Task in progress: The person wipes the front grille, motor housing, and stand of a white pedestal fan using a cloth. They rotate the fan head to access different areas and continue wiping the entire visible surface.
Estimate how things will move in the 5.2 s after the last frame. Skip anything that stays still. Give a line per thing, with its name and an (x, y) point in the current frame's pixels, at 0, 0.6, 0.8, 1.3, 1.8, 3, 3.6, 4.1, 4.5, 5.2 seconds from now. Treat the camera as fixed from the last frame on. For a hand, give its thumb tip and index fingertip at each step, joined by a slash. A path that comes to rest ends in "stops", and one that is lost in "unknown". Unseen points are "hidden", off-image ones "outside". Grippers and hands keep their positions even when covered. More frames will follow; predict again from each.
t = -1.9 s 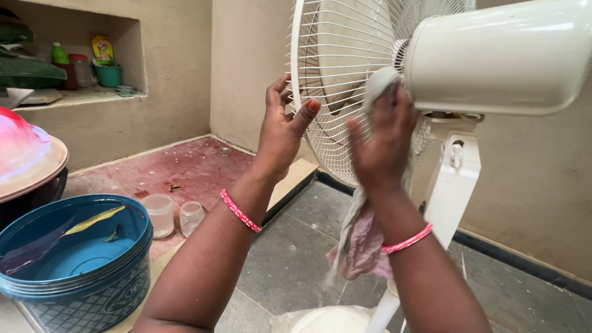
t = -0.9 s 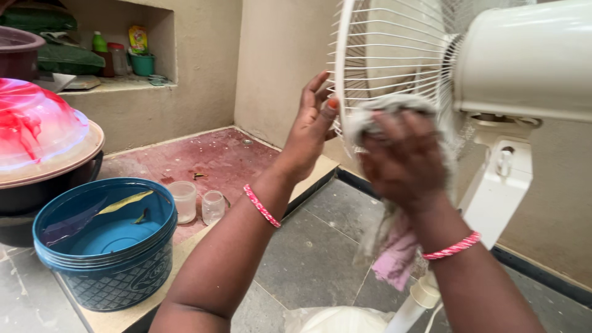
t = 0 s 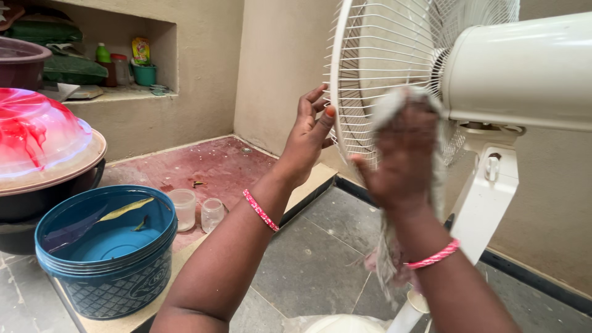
grey and pink cloth: (402, 166) (391, 185) (380, 167) (397, 181) (380, 178) (402, 163) (415, 183) (419, 185) (399, 176) (380, 189)
left hand: (330, 107)/(324, 86) (335, 118)/(324, 86) (340, 126)/(324, 85) (361, 145)/(323, 84) (355, 146)/(325, 84) stops
right hand: (351, 158)/(380, 99) (368, 129)/(378, 124) (332, 142)/(332, 129) (382, 113)/(392, 104) (364, 135)/(362, 123) (384, 106)/(397, 93) (415, 121)/(430, 88) (421, 126)/(430, 104) (386, 159)/(395, 138) (356, 186)/(361, 169)

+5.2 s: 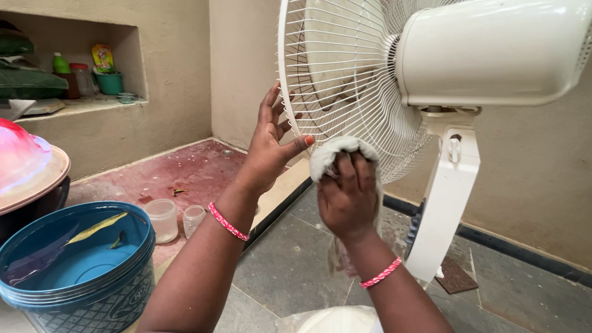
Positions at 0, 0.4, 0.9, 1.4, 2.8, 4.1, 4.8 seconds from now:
grey and pink cloth: (346, 180) (354, 184) (369, 181) (351, 199) (362, 186) (366, 180) (351, 180)
left hand: (316, 140)/(279, 83) (315, 139)/(276, 82) (316, 139)/(277, 80) (314, 138)/(277, 82) (317, 142)/(275, 80) (299, 118)/(273, 76) (292, 118)/(275, 85)
right hand: (322, 180)/(326, 162) (331, 169)/(344, 147) (350, 162)/(375, 123) (312, 188)/(340, 159) (331, 175)/(362, 140) (326, 170)/(322, 163) (310, 160)/(297, 155)

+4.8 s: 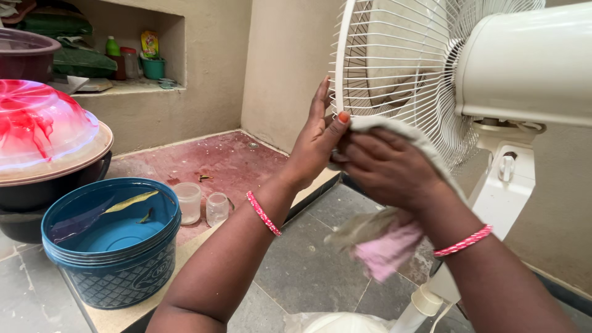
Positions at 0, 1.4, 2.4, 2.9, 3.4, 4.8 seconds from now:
grey and pink cloth: (393, 185) (395, 130) (393, 148) (409, 158) (408, 162) (424, 168)
left hand: (342, 115)/(325, 82) (349, 126)/(326, 79) (346, 135)/(334, 88) (356, 130)/(326, 84) (355, 130)/(325, 85) (360, 134)/(328, 88)
right hand: (353, 160)/(339, 153) (349, 151)/(339, 127) (340, 130)/(334, 102) (389, 133)/(383, 92) (391, 113)/(401, 85) (419, 145)/(448, 120)

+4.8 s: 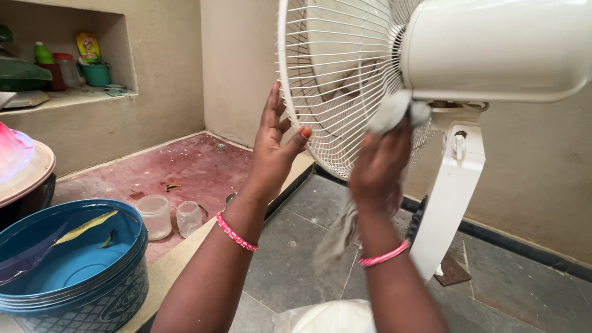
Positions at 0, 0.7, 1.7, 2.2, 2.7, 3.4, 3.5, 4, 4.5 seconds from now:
grey and pink cloth: (381, 157) (383, 171) (366, 201) (387, 186) (352, 211) (354, 206) (354, 198) (379, 180) (319, 219)
left hand: (312, 129)/(276, 82) (341, 154)/(267, 85) (346, 151)/(270, 90) (347, 150)/(273, 95) (349, 151)/(273, 94) (347, 151)/(274, 96) (349, 150)/(273, 93) (346, 149)/(273, 96) (330, 157)/(274, 107)
right hand: (374, 135)/(399, 106) (381, 143)/(404, 120) (358, 195)/(373, 168) (367, 176)/(408, 156) (336, 192)/(379, 176) (319, 200)/(365, 172) (333, 188)/(381, 159) (334, 178)/(364, 145) (344, 216)/(341, 190)

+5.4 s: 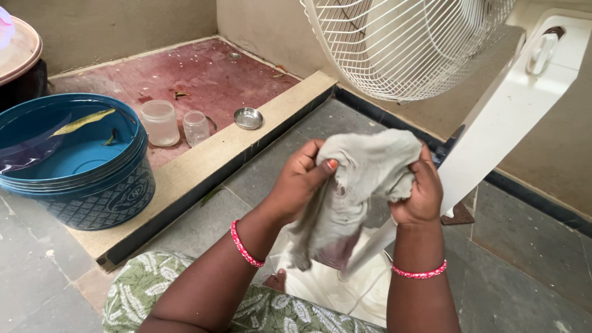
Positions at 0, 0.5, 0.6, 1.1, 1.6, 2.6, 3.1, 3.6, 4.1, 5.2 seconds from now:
grey and pink cloth: (356, 185) (312, 180) (316, 180) (342, 186) (339, 168) (436, 49) (404, 92) (392, 65) (431, 59) (434, 71)
left hand: (335, 161)/(341, 154) (300, 146)/(316, 131) (305, 140)/(316, 131) (328, 140)/(314, 130) (331, 149)/(345, 143) (361, 33)/outside (366, 36)/outside (368, 34)/outside (364, 34)/outside outside
right hand: (413, 159)/(404, 137) (394, 159)/(395, 138) (368, 174)/(374, 140) (373, 170)/(374, 148) (364, 166)/(370, 151) (415, 53)/(449, 9) (418, 15)/outside (377, 22)/outside (429, 22)/outside (417, 52)/(430, 14)

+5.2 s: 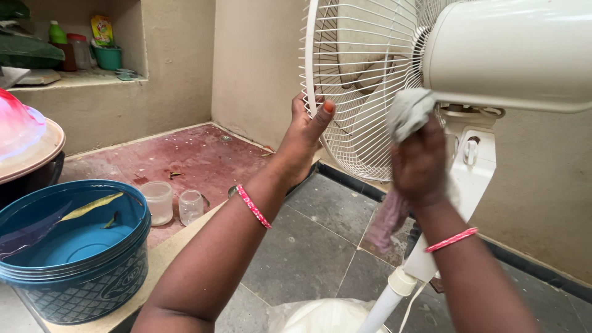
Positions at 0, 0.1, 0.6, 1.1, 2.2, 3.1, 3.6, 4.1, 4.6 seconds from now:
grey and pink cloth: (407, 153) (384, 157) (406, 161) (349, 193) (389, 177) (370, 130) (367, 121) (389, 142) (345, 106)
left hand: (326, 107)/(317, 93) (333, 114)/(312, 89) (347, 123)/(316, 90) (348, 126)/(318, 93) (347, 131)/(318, 96) (345, 131)/(324, 87) (346, 129)/(315, 100) (346, 128)/(320, 100) (319, 104)/(329, 96)
right hand: (392, 139)/(397, 115) (353, 167)/(363, 136) (391, 148)/(416, 119) (308, 189)/(341, 167) (375, 158)/(414, 136) (319, 107)/(314, 101) (335, 119)/(328, 102) (376, 123)/(384, 97) (301, 113)/(314, 76)

